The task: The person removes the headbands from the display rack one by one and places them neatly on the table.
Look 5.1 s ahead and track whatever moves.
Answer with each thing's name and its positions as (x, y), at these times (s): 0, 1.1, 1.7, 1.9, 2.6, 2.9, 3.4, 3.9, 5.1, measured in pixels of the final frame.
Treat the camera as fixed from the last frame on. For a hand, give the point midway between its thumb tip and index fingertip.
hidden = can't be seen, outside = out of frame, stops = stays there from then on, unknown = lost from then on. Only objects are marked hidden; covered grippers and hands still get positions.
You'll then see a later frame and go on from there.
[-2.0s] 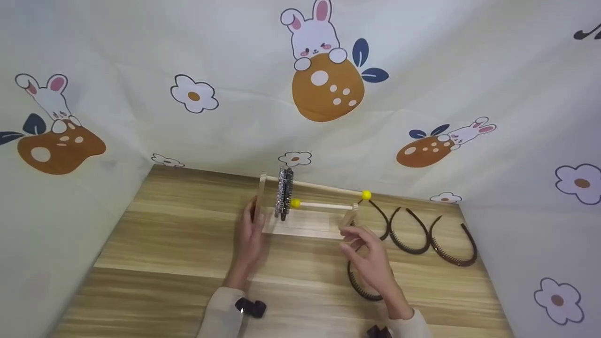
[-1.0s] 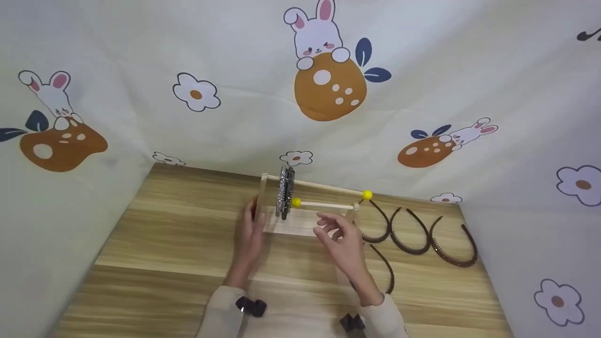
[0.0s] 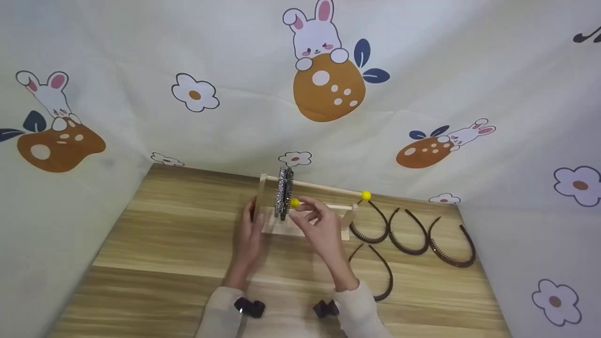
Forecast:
black toothed headband with dark beads: (288, 192) (289, 191) (292, 189) (294, 188) (300, 184) (303, 182) (310, 180) (324, 178) (348, 180)
right hand: (290, 209) (279, 206) (283, 206) (286, 204) (296, 197) (299, 196) (308, 195) (322, 194) (346, 195)

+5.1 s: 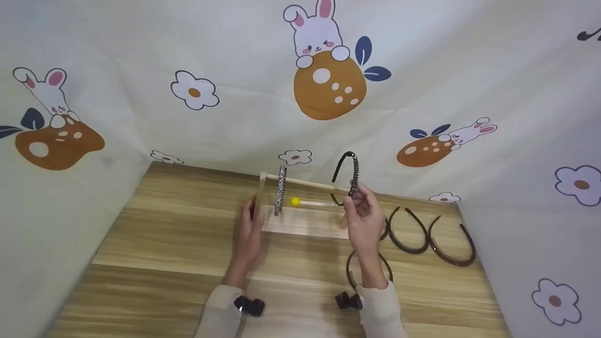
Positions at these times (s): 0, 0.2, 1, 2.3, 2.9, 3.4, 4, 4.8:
black toothed headband with dark beads: (348, 178) (356, 178) (375, 180) (397, 196) (396, 210) (405, 223) (420, 234) (421, 264)
right hand: (346, 194) (353, 193) (371, 196) (388, 213) (394, 229) (404, 247) (419, 263) (430, 294)

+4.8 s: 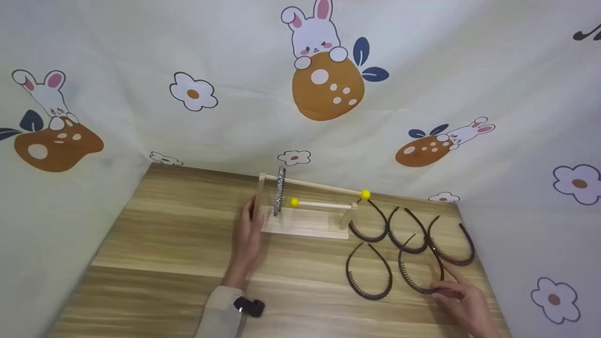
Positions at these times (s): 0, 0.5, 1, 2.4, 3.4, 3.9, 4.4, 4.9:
black toothed headband with dark beads: (421, 264) (417, 276) (417, 281) stops
right hand: (429, 293) (427, 305) (427, 311) (407, 268) (350, 236) (319, 228) (299, 219) (283, 209)

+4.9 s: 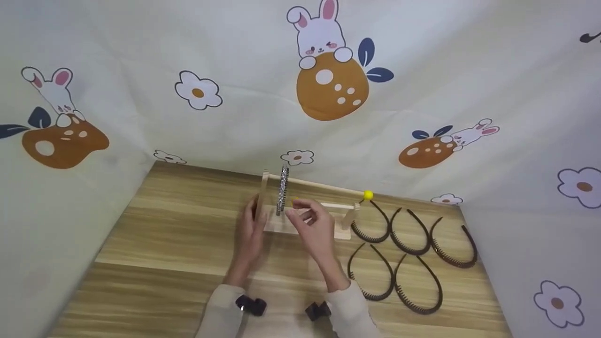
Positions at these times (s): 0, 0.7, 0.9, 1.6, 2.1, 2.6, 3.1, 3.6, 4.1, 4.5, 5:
silver rhinestone headband: (283, 191) (283, 189) (283, 188) (285, 187) (291, 184) (302, 181) (316, 178) (329, 178) (341, 179) (354, 179) (372, 181)
right hand: (285, 209) (276, 200) (275, 200) (277, 197) (284, 194) (298, 190) (313, 189) (327, 190) (339, 191) (352, 191) (371, 194)

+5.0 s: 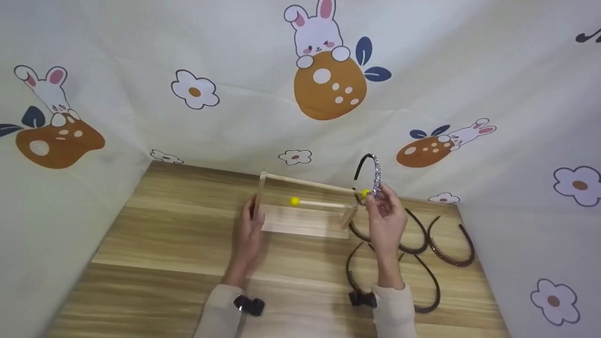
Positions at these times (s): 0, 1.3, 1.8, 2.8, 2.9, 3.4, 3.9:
silver rhinestone headband: (370, 180) (406, 201) (410, 205) (428, 226) (429, 228) (439, 243) (448, 265)
right hand: (369, 193) (402, 212) (407, 220) (425, 254) (427, 257) (440, 274) (454, 295)

